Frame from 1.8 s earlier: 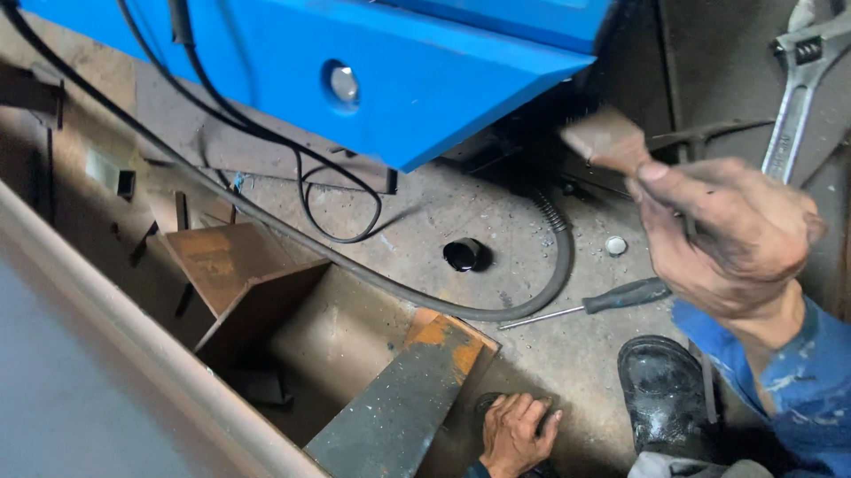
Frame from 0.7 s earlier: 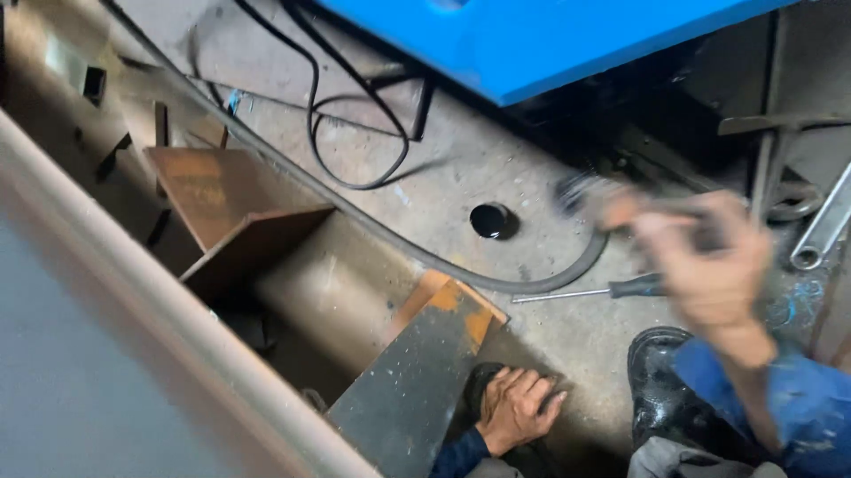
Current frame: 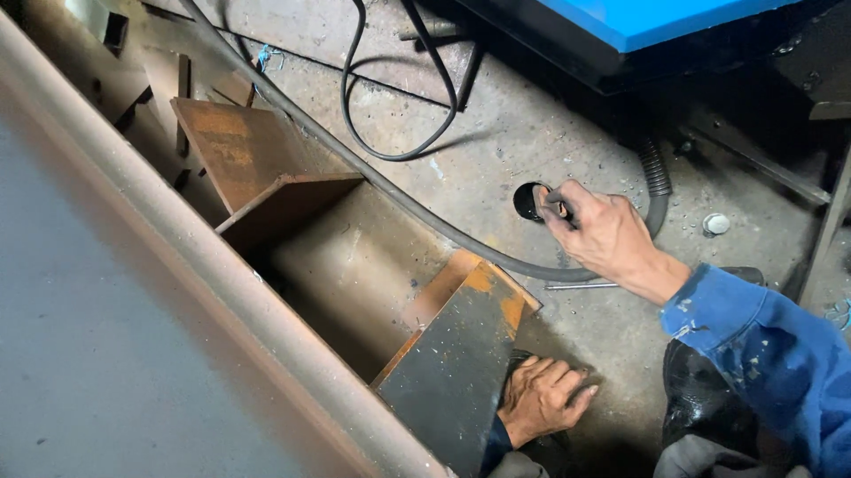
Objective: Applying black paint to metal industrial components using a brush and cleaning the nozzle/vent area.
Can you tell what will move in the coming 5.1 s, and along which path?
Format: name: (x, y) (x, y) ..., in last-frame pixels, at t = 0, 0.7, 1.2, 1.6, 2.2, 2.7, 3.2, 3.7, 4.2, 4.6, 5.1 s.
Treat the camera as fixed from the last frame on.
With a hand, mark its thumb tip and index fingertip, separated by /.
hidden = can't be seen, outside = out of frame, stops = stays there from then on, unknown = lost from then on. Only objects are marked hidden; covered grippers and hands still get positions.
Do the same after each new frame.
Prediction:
wooden-handled paint brush: (545, 202) (567, 198) (571, 196) (610, 191) (806, 68) (762, 97) (732, 121) (658, 138) (716, 148) (639, 122) (664, 146)
right hand: (547, 216)/(558, 202) (593, 176)/(591, 188) (597, 179)/(583, 195) (642, 178)/(607, 202) outside (752, 127)/(803, 112) (766, 132)/(751, 132) (676, 167)/(638, 173) (735, 174)/(684, 168) (621, 148)/(638, 159) (650, 165)/(676, 168)

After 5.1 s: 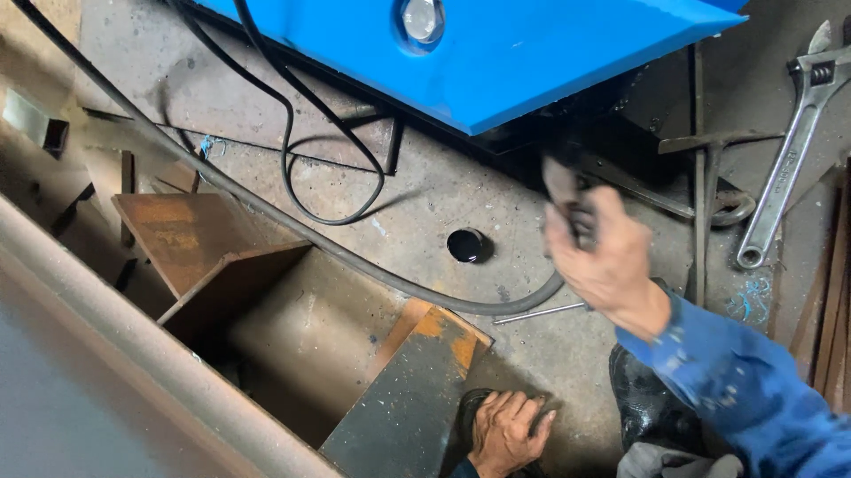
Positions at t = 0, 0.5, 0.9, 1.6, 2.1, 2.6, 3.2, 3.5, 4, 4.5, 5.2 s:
wooden-handled paint brush: (564, 189) (625, 161) (577, 165) (584, 167) (611, 160) (551, 175) (541, 183) (538, 171) (541, 192) (591, 166) (627, 123)
right hand: (555, 205)/(578, 206) (621, 170)/(637, 167) (573, 185)/(581, 176) (575, 189)/(584, 187) (595, 181)/(609, 176) (547, 195)/(555, 193) (542, 204)/(553, 213) (537, 189)/(545, 198) (543, 217)/(549, 223) (581, 188)/(588, 192) (650, 150)/(665, 135)

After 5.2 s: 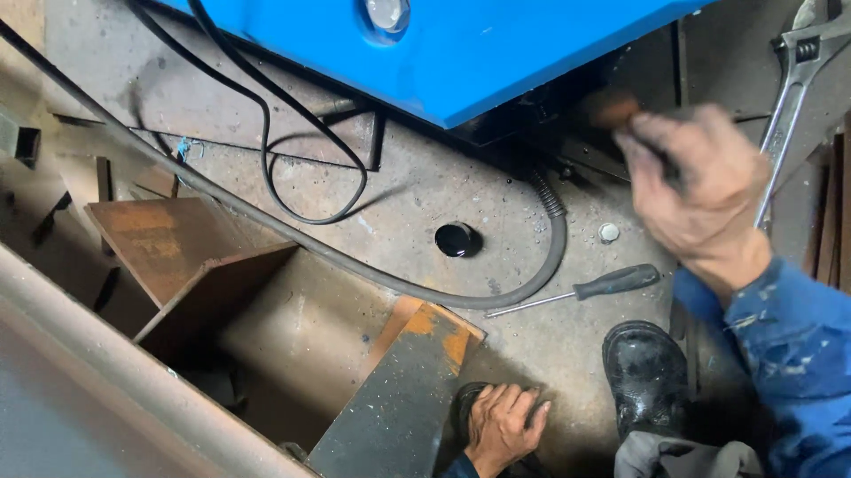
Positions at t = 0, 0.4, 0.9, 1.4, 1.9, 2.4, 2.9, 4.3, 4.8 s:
wooden-handled paint brush: (612, 112) (634, 131) (669, 139) (737, 68) (724, 74) (685, 71) (720, 60) (626, 141) (620, 134)
left hand: (543, 406)/(532, 394) (548, 407)/(538, 394) (547, 405)/(538, 391) (530, 400)/(535, 366) (544, 401)/(535, 368) (546, 405)/(536, 382) stops
right hand: (637, 139)/(651, 124) (673, 163)/(678, 138) (711, 173)/(736, 150) (747, 111)/(736, 78) (723, 125)/(728, 104) (692, 118)/(692, 95) (742, 93)/(730, 83) (643, 164)/(640, 161) (633, 160)/(635, 164)

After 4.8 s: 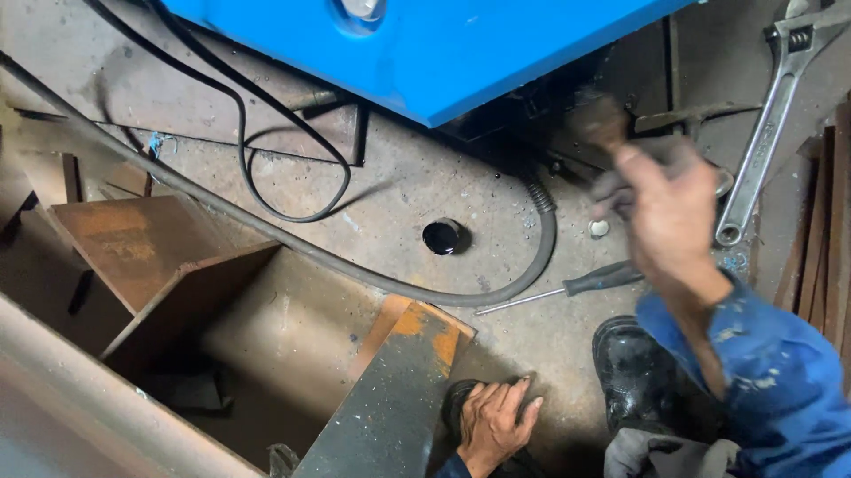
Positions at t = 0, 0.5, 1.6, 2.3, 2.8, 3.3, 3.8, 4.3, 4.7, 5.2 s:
wooden-handled paint brush: (602, 126) (572, 146) (492, 321) (487, 317) (462, 279) (453, 267) (467, 251) (465, 247) (463, 250) (447, 255)
silver metal cap nut: (598, 227) (598, 227) (598, 227) (598, 227) (605, 229) (620, 221) (645, 211) (629, 218) (633, 219) (606, 215)
left hand: (536, 401)/(525, 380) (539, 401)/(528, 380) (521, 360)/(534, 361) (516, 343)/(521, 362) (484, 315)/(495, 312) (470, 297)/(455, 287) (476, 274)/(460, 266) (470, 266)/(452, 254) (463, 270)/(452, 261) (440, 288)/(431, 280)
right hand: (615, 154)/(617, 157) (589, 169)/(595, 173) (524, 348)/(529, 334) (530, 359)/(529, 335) (596, 237)/(604, 214) (619, 226)/(616, 203) (627, 222)/(627, 199) (617, 232)/(618, 207) (621, 230)/(614, 205) (610, 218)/(594, 205)

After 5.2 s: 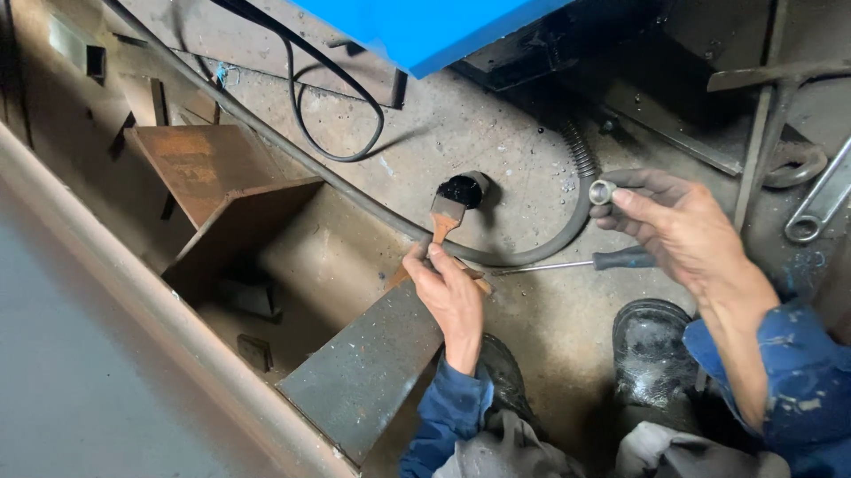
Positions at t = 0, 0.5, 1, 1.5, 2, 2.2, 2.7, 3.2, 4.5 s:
wooden-handled paint brush: (445, 218) (445, 225) (447, 236) (472, 249) (466, 247) (474, 251) (479, 254) (462, 240) (475, 244)
silver metal cap nut: (601, 193) (587, 189) (503, 214) (500, 209) (503, 214) (504, 213) (510, 196) (566, 123) (543, 89)
left hand: (432, 247)/(429, 240) (429, 261)/(439, 258) (432, 276)/(443, 270) (450, 290)/(452, 275) (445, 290)/(445, 274) (451, 292)/(451, 277) (452, 288)/(454, 276) (446, 281)/(452, 268) (452, 285)/(463, 271)
right hand: (617, 198)/(606, 182) (596, 191)/(599, 167) (518, 214)/(508, 204) (517, 208)/(510, 208) (522, 214)/(515, 211) (523, 213)/(516, 210) (529, 199)/(522, 194) (592, 137)/(582, 124) (573, 100)/(596, 101)

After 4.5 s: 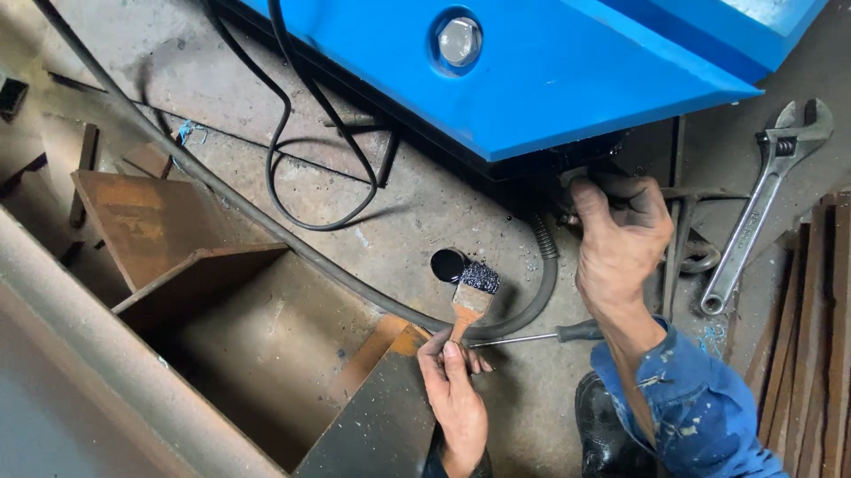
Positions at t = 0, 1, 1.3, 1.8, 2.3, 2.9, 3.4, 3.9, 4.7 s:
right hand: (584, 187)/(600, 190) (569, 184)/(590, 163) (571, 179)/(577, 166) (587, 178)/(579, 168) (590, 178)/(573, 173) (601, 171)/(574, 174) (595, 173)/(581, 167) (574, 181)/(596, 177) (572, 187)/(610, 194)

